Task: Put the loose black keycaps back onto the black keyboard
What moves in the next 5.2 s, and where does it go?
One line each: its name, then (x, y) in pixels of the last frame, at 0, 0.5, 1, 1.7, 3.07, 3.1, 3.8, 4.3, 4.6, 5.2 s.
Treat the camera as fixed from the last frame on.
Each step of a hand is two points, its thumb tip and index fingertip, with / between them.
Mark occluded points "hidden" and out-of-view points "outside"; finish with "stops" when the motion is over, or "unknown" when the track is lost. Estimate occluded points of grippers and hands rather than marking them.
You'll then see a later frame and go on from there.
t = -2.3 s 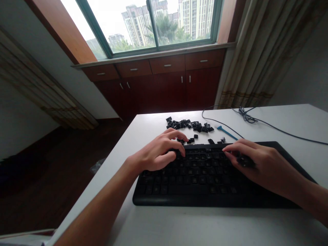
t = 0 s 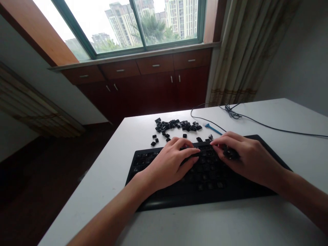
black metal-tipped hand tool: (231, 154) (231, 153) (230, 153) (233, 151) (233, 150) (233, 150) (235, 157) (243, 159) (241, 159) (238, 161)
black keycap: hidden hidden hidden hidden hidden hidden (162, 128) (162, 128) (167, 131) (193, 152)
left hand: (196, 159)/(203, 152) (198, 154)/(199, 149) (195, 158)/(197, 155) (192, 157)/(198, 156) (190, 153)/(193, 151) (190, 153)/(192, 150) (161, 131)/(159, 124) (160, 129)/(161, 125) (166, 133)/(167, 128) (193, 156)/(197, 151)
right hand: (219, 151)/(213, 146) (220, 150)/(213, 146) (219, 150)/(213, 146) (221, 148)/(215, 143) (222, 147)/(217, 144) (222, 147)/(217, 144) (221, 159)/(217, 153) (230, 171)/(228, 163) (228, 171)/(228, 165) (226, 174)/(224, 162)

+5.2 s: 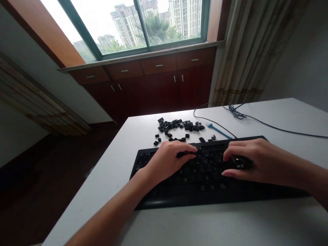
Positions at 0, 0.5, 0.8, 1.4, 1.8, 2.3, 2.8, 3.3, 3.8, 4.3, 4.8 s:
black metal-tipped hand tool: (242, 163) (240, 162) (240, 161) (266, 135) (200, 138) (210, 125) (264, 178) (256, 174) (259, 131) (265, 144) (262, 143)
black keycap: hidden hidden hidden hidden hidden hidden hidden hidden (229, 130) (235, 134) (236, 135)
left hand: (195, 156)/(199, 151) (195, 157)/(200, 157) (193, 157)/(200, 157) (180, 141)/(185, 140) (173, 137)/(176, 134) (176, 139)/(179, 136) (193, 153)/(196, 148) (200, 151)/(205, 151) (200, 150)/(206, 153) stops
right hand: (229, 175)/(227, 163) (227, 173)/(226, 162) (228, 172)/(226, 161) (226, 130)/(251, 156) (174, 132)/(194, 154) (182, 124)/(203, 145) (245, 184)/(236, 173) (238, 180)/(239, 175) (232, 136)/(232, 129) (239, 141)/(238, 129) (240, 141)/(234, 134)

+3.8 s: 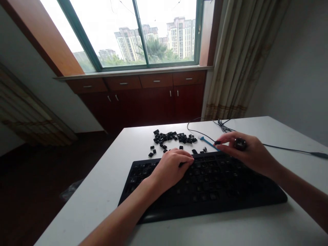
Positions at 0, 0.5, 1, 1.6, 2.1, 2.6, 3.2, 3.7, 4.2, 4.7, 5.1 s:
black metal-tipped hand tool: (240, 144) (244, 155) (243, 154) (252, 147) (244, 163) (238, 179) (240, 178) (235, 197) (237, 202) (235, 185) (239, 180)
black keycap: (217, 143) (222, 147) (222, 147) (235, 135) (223, 153) (214, 171) (218, 182) (215, 211) (216, 218) (214, 192) (209, 177)
left hand: (193, 161)/(198, 164) (192, 160)/(197, 162) (192, 160)/(197, 162) (193, 160)/(198, 161) (194, 162)/(197, 157) (213, 177)/(217, 168) (220, 192)/(221, 179) (211, 215)/(218, 212) (212, 224)/(218, 219) (213, 200)/(216, 186) (213, 187)/(208, 175)
right hand: (220, 148)/(219, 142) (225, 152)/(224, 142) (226, 152)/(221, 146) (240, 133)/(235, 143) (226, 149)/(225, 159) (217, 166)/(218, 177) (219, 176)/(223, 192) (217, 213)/(226, 223) (217, 221)/(228, 233) (214, 184)/(217, 202) (212, 179)/(206, 171)

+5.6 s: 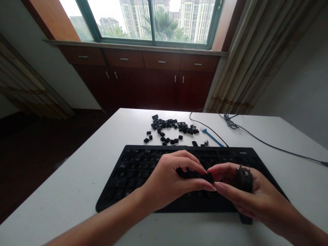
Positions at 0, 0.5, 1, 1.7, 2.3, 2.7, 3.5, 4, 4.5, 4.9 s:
left hand: (214, 192)/(208, 176) (214, 192)/(209, 176) (214, 191)/(214, 176) (212, 189)/(215, 174) (212, 191)/(215, 175) (211, 192)/(216, 177) (211, 190)/(217, 177) (211, 187)/(216, 172) (208, 188)/(217, 180) (208, 186)/(216, 180)
right hand: (212, 185)/(204, 174) (212, 183)/(207, 176) (213, 185)/(209, 176) (217, 176)/(208, 173) (219, 176)/(211, 177) (220, 178)/(213, 179) (218, 177)/(212, 177) (217, 172)/(209, 174) (215, 181)/(213, 177) (212, 199)/(210, 182)

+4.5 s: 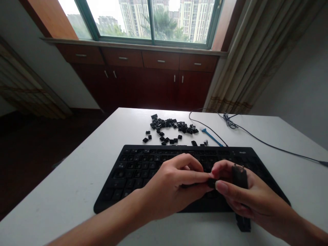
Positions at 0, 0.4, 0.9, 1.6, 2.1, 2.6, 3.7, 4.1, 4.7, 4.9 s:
black metal-tipped hand tool: (241, 187) (247, 186) (271, 190) (260, 198) (259, 194) outside (209, 137) (182, 124) (183, 124) (177, 124)
left hand: (208, 188)/(216, 179) (208, 186)/(216, 180) (208, 189)/(218, 185) (209, 190)/(219, 185) (210, 191)/(218, 186) (208, 185)/(216, 181) (154, 128)/(155, 125) (152, 136)/(151, 132) (151, 138)/(154, 132) (151, 137)/(154, 133)
right hand: (215, 181)/(213, 177) (211, 199)/(210, 182) (246, 190)/(240, 179) (237, 200)/(231, 191) (236, 202)/(230, 193) (285, 161)/(313, 202) (199, 137)/(197, 136) (176, 126)/(180, 122) (178, 128)/(178, 122) (174, 128)/(174, 123)

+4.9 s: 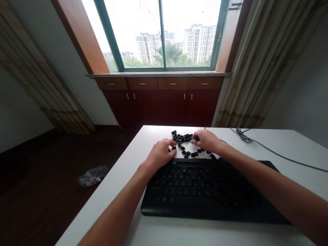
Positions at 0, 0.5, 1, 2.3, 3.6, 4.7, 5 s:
black metal-tipped hand tool: (196, 138) (197, 140) (225, 155) (234, 168) (230, 170) (231, 175) (229, 176)
black keycap: hidden hidden (207, 150) (212, 160) (209, 160) (208, 162) (209, 163)
left hand: (176, 150)/(178, 146) (178, 149)/(178, 145) (207, 158)/(206, 144) (212, 162)/(212, 156) (211, 165)/(211, 159) (205, 163)/(210, 161) (204, 164)/(210, 163)
right hand: (193, 142)/(193, 137) (192, 141)/(193, 139) (209, 144)/(205, 152) (224, 166)/(217, 160) (222, 168)/(214, 165) (220, 173)/(213, 170) (219, 172)/(211, 167)

